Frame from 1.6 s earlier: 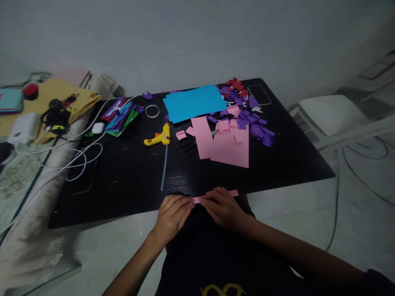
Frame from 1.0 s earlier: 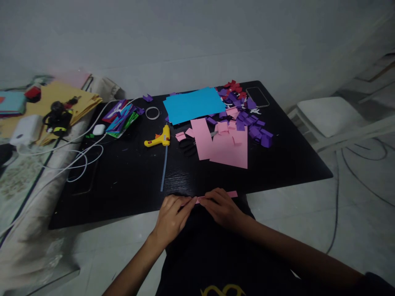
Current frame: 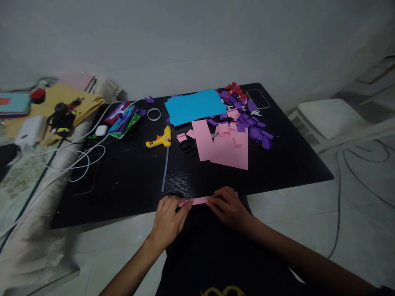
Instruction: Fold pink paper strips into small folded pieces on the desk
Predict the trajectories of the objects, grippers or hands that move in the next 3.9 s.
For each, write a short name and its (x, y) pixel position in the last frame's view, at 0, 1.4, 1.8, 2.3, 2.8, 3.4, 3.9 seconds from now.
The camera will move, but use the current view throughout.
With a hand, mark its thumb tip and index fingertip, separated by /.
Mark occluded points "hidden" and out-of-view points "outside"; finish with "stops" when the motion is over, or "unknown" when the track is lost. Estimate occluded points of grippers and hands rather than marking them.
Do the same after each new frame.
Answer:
folded pink paper strip: (201, 201) (195, 201) (197, 202) (196, 201) (205, 200) (199, 201) (200, 161)
left hand: (186, 206)/(193, 200) (180, 207)/(177, 204) (179, 206)/(184, 201) (180, 207)/(181, 203) (179, 206)/(180, 203) (182, 206)/(186, 200) (182, 149)/(182, 143)
right hand: (210, 200)/(208, 199) (210, 200)/(208, 201) (210, 200)/(208, 202) (206, 207)/(192, 200) (241, 197)/(232, 190) (207, 203)/(198, 196) (195, 163)/(194, 159)

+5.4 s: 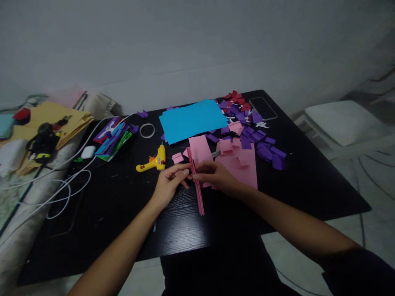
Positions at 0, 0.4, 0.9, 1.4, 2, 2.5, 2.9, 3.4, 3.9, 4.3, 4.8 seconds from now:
folded pink paper strip: (196, 181) (196, 178) (197, 178) (196, 183) (197, 184) (196, 177) (194, 180) (194, 176) (193, 174) (194, 172) (194, 165)
left hand: (190, 171)/(193, 166) (187, 173)/(191, 162) (189, 173)/(190, 164) (193, 174)/(188, 171) (195, 174)/(190, 170) (199, 179)/(191, 171) (195, 174)/(190, 170) (193, 175)/(183, 154) (197, 182)/(192, 158) (190, 172)/(188, 169) (187, 169)/(187, 167)
right hand: (193, 178)/(192, 172) (195, 175)/(190, 171) (194, 177)/(193, 172) (193, 180)/(196, 178) (194, 180)/(197, 174) (194, 177)/(196, 170) (194, 178)/(195, 175) (196, 174)/(203, 163) (195, 177)/(200, 169) (195, 180)/(197, 160) (198, 166)/(203, 169)

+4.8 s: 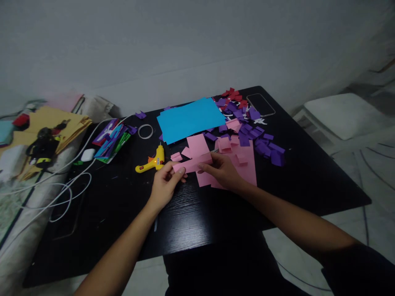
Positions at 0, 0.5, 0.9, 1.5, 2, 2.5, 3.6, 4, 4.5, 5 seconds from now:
folded pink paper strip: (193, 164) (193, 164) (195, 168) (198, 167) (193, 167) (193, 168) (201, 182) (201, 182) (199, 181) (196, 180)
left hand: (185, 168)/(185, 166) (191, 176)/(182, 168) (196, 182)/(194, 173) (194, 180)/(194, 186) (189, 173)/(183, 172) (190, 175)/(189, 162) (191, 176)/(193, 173) (190, 175)/(192, 170) (189, 173)/(188, 175) (189, 174)/(190, 172)
right hand: (196, 165)/(202, 167) (197, 172)/(198, 156) (199, 163)/(198, 154) (202, 159)/(203, 153) (200, 163)/(198, 158) (198, 163)/(197, 162) (196, 174)/(195, 164) (195, 174)/(197, 164) (194, 175)/(194, 169) (194, 176)/(194, 180)

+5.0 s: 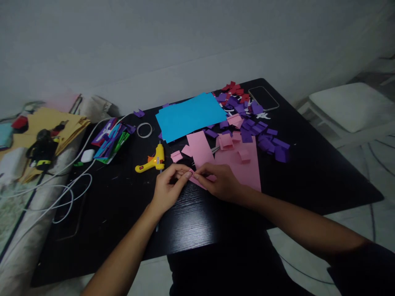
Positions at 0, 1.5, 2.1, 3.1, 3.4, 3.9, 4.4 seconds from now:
folded pink paper strip: (197, 179) (198, 179) (189, 173) (182, 167) stops
left hand: (190, 173)/(190, 171) (191, 175)/(192, 169) (181, 167)/(182, 169) (168, 161)/(170, 163) stops
right hand: (195, 176)/(195, 179) (195, 174)/(191, 171) (195, 176)/(195, 169) (196, 172)/(200, 168) (196, 170)/(199, 169) (195, 170)/(199, 164) (196, 170)/(200, 169)

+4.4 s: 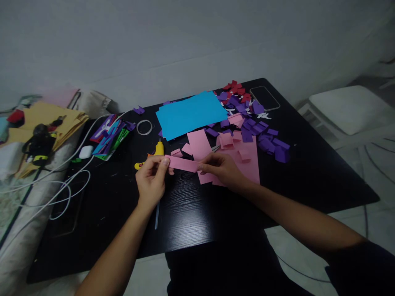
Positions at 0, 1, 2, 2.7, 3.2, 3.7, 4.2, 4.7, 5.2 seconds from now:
folded pink paper strip: (183, 164) (184, 165) (187, 182) (194, 194) (194, 196) (194, 193) (201, 192) (204, 183) (197, 191)
left hand: (168, 159)/(170, 161) (172, 158)/(172, 163) (186, 174)/(187, 175) (191, 175)/(190, 180) (193, 177)/(192, 181) (190, 173)/(189, 177) (193, 175)/(191, 179) (186, 173)/(185, 176) (192, 173)/(190, 176)
right hand: (197, 168)/(200, 167) (192, 172)/(197, 173) (193, 170)/(197, 173) (192, 176)/(194, 178) (193, 179)/(195, 180) (194, 175)/(196, 175) (193, 176)/(196, 179) (197, 169)/(200, 172) (192, 176)/(195, 179)

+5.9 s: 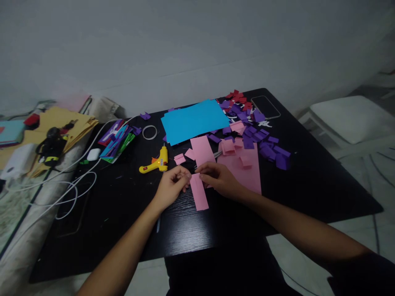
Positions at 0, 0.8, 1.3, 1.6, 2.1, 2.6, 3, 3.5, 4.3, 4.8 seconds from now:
folded pink paper strip: (199, 192) (198, 192) (197, 189) (196, 189) (193, 188) (192, 189) (194, 193) (195, 195) (199, 198) (200, 193)
left hand: (192, 175)/(190, 179) (193, 174)/(192, 177) (192, 177)/(196, 167) (192, 178)/(196, 167) (193, 177)/(198, 167) (192, 177)/(196, 169) (194, 180)/(195, 180) (194, 180)/(196, 180) (196, 187)/(201, 182) (196, 186)/(198, 183)

